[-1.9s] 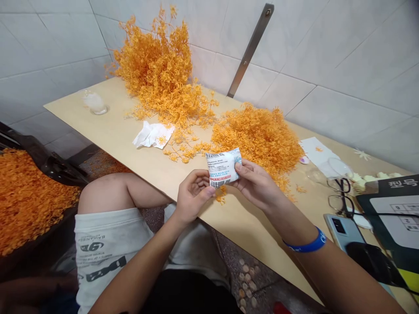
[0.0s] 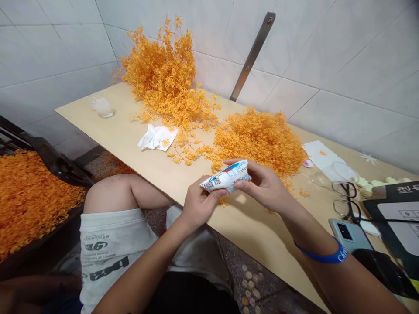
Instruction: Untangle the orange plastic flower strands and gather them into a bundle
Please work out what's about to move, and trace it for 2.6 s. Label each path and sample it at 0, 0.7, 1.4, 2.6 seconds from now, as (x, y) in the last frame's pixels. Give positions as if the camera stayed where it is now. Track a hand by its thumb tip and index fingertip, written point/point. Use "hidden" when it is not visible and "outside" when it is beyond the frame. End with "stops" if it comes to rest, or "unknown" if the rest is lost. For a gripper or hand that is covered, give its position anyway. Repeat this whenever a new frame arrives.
small white and blue snack packet: (226, 177) (226, 176) (225, 186) (99, 151)
left hand: (227, 189)/(223, 187) (220, 187)/(212, 168) (225, 185)/(219, 176) (95, 150)/(98, 146)
right hand: (232, 183)/(224, 168) (242, 196)/(226, 154) (234, 168)/(226, 161) (215, 179)/(217, 190)

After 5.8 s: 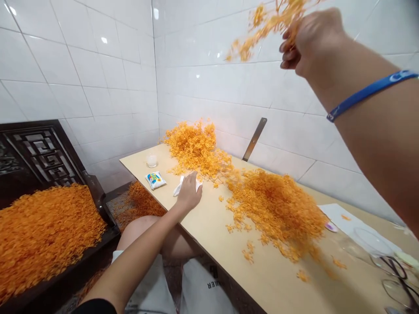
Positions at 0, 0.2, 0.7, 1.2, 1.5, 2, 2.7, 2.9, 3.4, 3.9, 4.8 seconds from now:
orange plastic flower strand: (272, 24) (244, 126) (310, 148) (323, 183) (330, 154) (313, 157) (309, 165) (311, 165) (324, 160) (323, 187) (309, 190)
left hand: (201, 186)/(198, 173) (193, 177)/(194, 171) (320, 117)/(313, 98) (348, 155)/(355, 135) (349, 138)/(350, 142) (342, 147)/(334, 154) (331, 130)/(336, 148) (330, 126)/(334, 148) (354, 146)/(334, 161) (363, 159)/(341, 164) (344, 131)/(332, 146)
right hand: (298, 34)/(287, 47) (261, 98)/(260, 112) (322, 153)/(318, 142) (327, 164)/(319, 158) (325, 165)/(314, 183) (315, 166)/(299, 161) (316, 168)/(307, 188) (316, 169)/(314, 193) (313, 171)/(304, 164) (319, 167)/(311, 181) (308, 172)/(293, 172)

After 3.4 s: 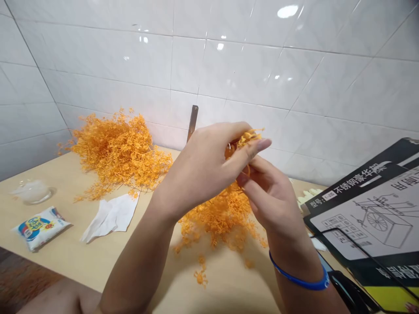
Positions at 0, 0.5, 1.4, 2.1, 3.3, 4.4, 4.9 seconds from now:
orange plastic flower strand: (245, 161) (250, 200) (237, 203) (248, 196) hidden (236, 209) (230, 205)
left hand: (272, 140)/(255, 162) (282, 158)/(261, 164) (258, 121)/(249, 141) (272, 138)/(271, 152) (242, 107)/(238, 144) (256, 175)/(256, 178) (271, 138)/(265, 170)
right hand: (237, 173)/(227, 169) (242, 171)/(238, 187) (232, 178)/(219, 180) (256, 161)/(250, 165) unknown

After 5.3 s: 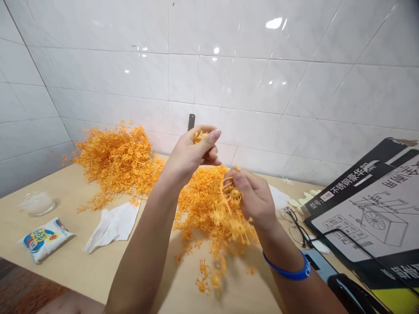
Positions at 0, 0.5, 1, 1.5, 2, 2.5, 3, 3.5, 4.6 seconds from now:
orange plastic flower strand: (231, 205) (241, 159) (236, 151) (237, 161) (251, 164) (255, 160) (251, 159) (244, 157) (267, 186)
left hand: (221, 127)/(218, 137) (214, 128)/(232, 134) (241, 145)/(251, 149) (235, 161)/(250, 177) (239, 199)/(256, 159) (248, 156)/(259, 158) (241, 144)/(240, 159) (179, 132)/(191, 130) (209, 128)/(224, 149)
right hand: (236, 174)/(231, 195) (240, 157)/(237, 163) (232, 161)/(223, 169) (235, 168)/(226, 168) (242, 162)/(235, 177) (239, 162)/(229, 181) (240, 170)/(250, 198) (244, 168)/(230, 181) (263, 186)/(280, 213)

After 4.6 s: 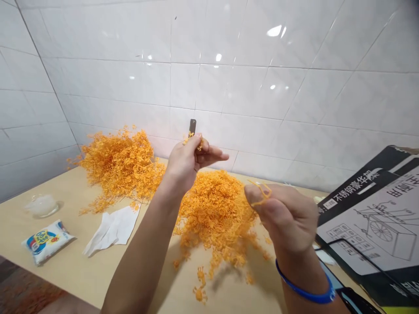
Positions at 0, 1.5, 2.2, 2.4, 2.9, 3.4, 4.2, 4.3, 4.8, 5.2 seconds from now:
orange plastic flower strand: (261, 194) (224, 196) hidden hidden hidden hidden hidden hidden hidden hidden
orange plastic flower strand: hidden outside outside outside outside (177, 313) (181, 302) stops
left hand: (206, 134)/(221, 155) (204, 299)/(201, 287) outside (172, 309)/outside (176, 259)/(173, 268) (185, 266)/(180, 266) (189, 274)/(197, 258) (187, 270)/(197, 258) (183, 256)/(187, 264) (176, 251)/(179, 260)
right hand: (256, 193)/(274, 221) (213, 214)/(197, 200) outside outside (189, 270)/(190, 275) (190, 269)/(183, 269) (183, 276)/(183, 287) (179, 280)/(183, 293) (180, 278)/(200, 295) (181, 279)/(196, 298)

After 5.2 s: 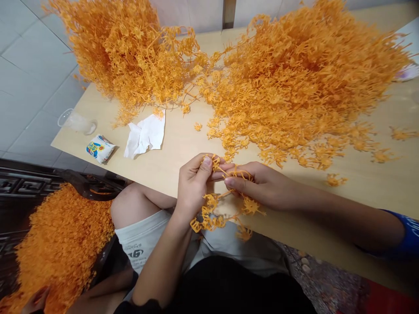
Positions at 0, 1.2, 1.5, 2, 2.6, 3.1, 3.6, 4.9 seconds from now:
orange plastic flower strand: (224, 201) (232, 200) (230, 194) (226, 197) (221, 195) (224, 195) (228, 192) (226, 201)
left hand: (213, 154)/(218, 162) (203, 148)/(212, 139) (193, 155)/(216, 140) (247, 185)/(246, 153) (210, 164)/(233, 165) (212, 156)/(218, 147) (218, 164)/(222, 141) (185, 150)/(211, 139)
right hand: (224, 183)/(245, 196) (242, 164)/(251, 188) (242, 164)/(243, 183) (227, 180)/(228, 191) (219, 188)/(243, 201) (225, 185)/(246, 200) (226, 177)/(226, 190) (236, 169)/(227, 181)

